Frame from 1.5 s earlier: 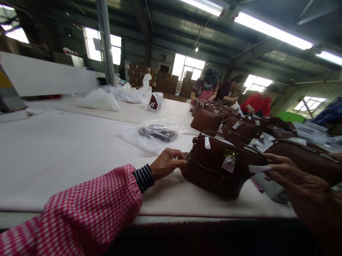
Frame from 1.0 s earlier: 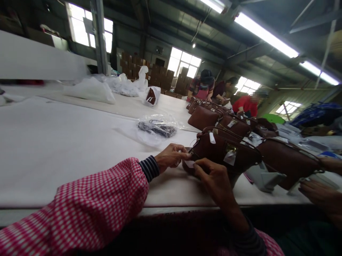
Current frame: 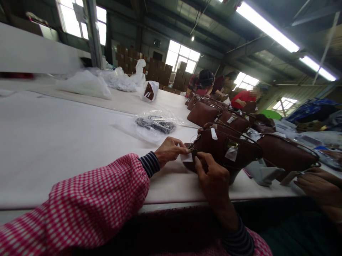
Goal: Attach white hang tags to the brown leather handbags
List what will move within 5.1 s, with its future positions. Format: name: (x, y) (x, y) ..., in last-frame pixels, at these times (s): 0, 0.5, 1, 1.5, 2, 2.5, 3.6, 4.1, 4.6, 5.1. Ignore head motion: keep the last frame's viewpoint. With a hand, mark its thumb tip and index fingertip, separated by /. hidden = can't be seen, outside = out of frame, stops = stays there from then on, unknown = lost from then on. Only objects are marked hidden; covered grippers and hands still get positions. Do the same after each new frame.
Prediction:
small white paper tag: (186, 157) (186, 156) (186, 149) (186, 149) (186, 150) (188, 152) (187, 149) stops
left hand: (193, 151)/(186, 152) (191, 151)/(186, 152) (187, 152)/(186, 145) (188, 152)/(186, 147) (191, 149)/(189, 148) (194, 151)/(192, 147) (190, 152)/(190, 149) (187, 151)/(191, 152) (187, 151)/(188, 147) (186, 153)/(190, 148)
right hand: (198, 157)/(196, 155) (194, 149)/(193, 151) (195, 150)/(194, 154) (195, 151)/(194, 155) (196, 150)/(193, 154) (197, 153)/(193, 154) (194, 151)/(193, 153) (194, 147)/(193, 147) stops

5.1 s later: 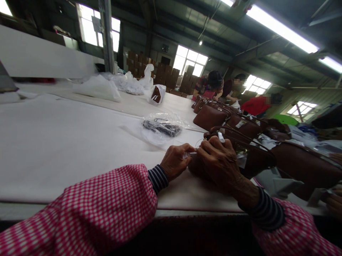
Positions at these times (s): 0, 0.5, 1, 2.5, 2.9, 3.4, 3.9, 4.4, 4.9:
left hand: (192, 158)/(196, 153) (194, 156)/(195, 156) (196, 156)/(197, 157) (198, 154)/(195, 157) (197, 156)/(196, 158) (194, 156)/(195, 158) (195, 156)/(196, 157) (193, 154)/(193, 160) (196, 156)/(195, 159)

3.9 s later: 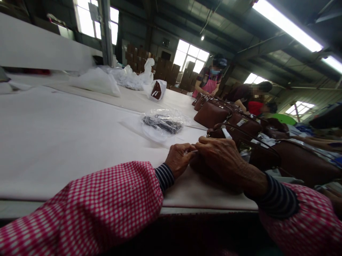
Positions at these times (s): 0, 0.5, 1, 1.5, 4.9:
left hand: (197, 153)/(198, 155) (196, 152)/(195, 158) (199, 153)/(197, 157) (203, 146)/(196, 155) (202, 153)/(201, 163)
right hand: (202, 151)/(203, 155) (202, 150)/(204, 155) (200, 155)/(201, 156) (199, 157)/(201, 160) (263, 191)/(262, 196)

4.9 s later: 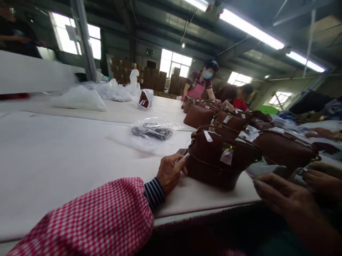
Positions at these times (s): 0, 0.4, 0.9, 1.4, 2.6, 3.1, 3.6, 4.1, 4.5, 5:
left hand: (188, 156)/(190, 166) (187, 157)/(189, 163) (184, 156)/(185, 161) unknown
right hand: (247, 184)/(248, 188) (187, 157)/(189, 165) (185, 153)/(187, 160) (188, 154)/(189, 162) (191, 158)/(188, 158) (193, 159)/(191, 160) (189, 158)/(187, 159) (192, 161)/(188, 147) (192, 158)/(186, 152) (191, 159)/(187, 157)

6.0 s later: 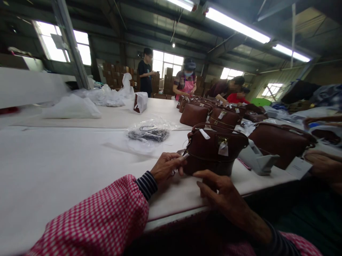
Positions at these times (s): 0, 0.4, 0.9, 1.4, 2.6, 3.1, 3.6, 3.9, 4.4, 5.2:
small white paper tag: hidden hidden (179, 186) (197, 185) (213, 175) (190, 131) (199, 135) (197, 133) (193, 130) (201, 166)
left hand: (186, 158)/(186, 165) (188, 158)/(186, 168) (183, 160)/(188, 174) (196, 163)/(204, 182) (214, 174)/(213, 178) (192, 133)/(186, 135) (201, 135)/(197, 137) (200, 133)/(196, 136) (193, 136)/(191, 139) (203, 166)/(202, 167)
right hand: (199, 182)/(194, 177) (198, 188)/(193, 187) (210, 199)/(204, 195) (204, 186)/(200, 188) (222, 170)/(221, 172) (222, 167)/(222, 168) (218, 166)/(217, 170) (212, 167)/(214, 173) (206, 166)/(204, 169) (209, 170)/(204, 169)

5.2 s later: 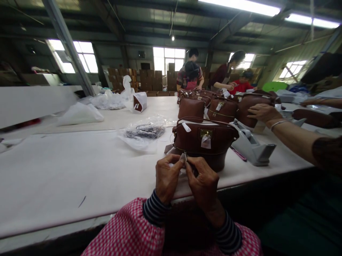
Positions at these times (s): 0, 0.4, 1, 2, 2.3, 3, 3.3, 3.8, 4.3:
small white paper tag: (183, 159) (181, 156) (179, 156) (180, 156) (179, 155) (178, 153) (178, 153) (178, 154) hidden
left hand: (185, 159)/(186, 160) (183, 156)/(185, 158) (184, 161)/(186, 156) (182, 155)/(188, 156) (179, 159)/(187, 158) (175, 157)/(179, 154) (177, 158)/(180, 156) (177, 156)/(178, 155) (180, 155)/(177, 152)
right hand: (189, 162)/(184, 161) (186, 163)/(182, 163) (189, 161)/(181, 161) (185, 159)/(183, 160) (183, 154)/(184, 156) (186, 149)/(185, 155) (187, 149)/(186, 156) (186, 151)/(186, 157) (184, 156)/(181, 154)

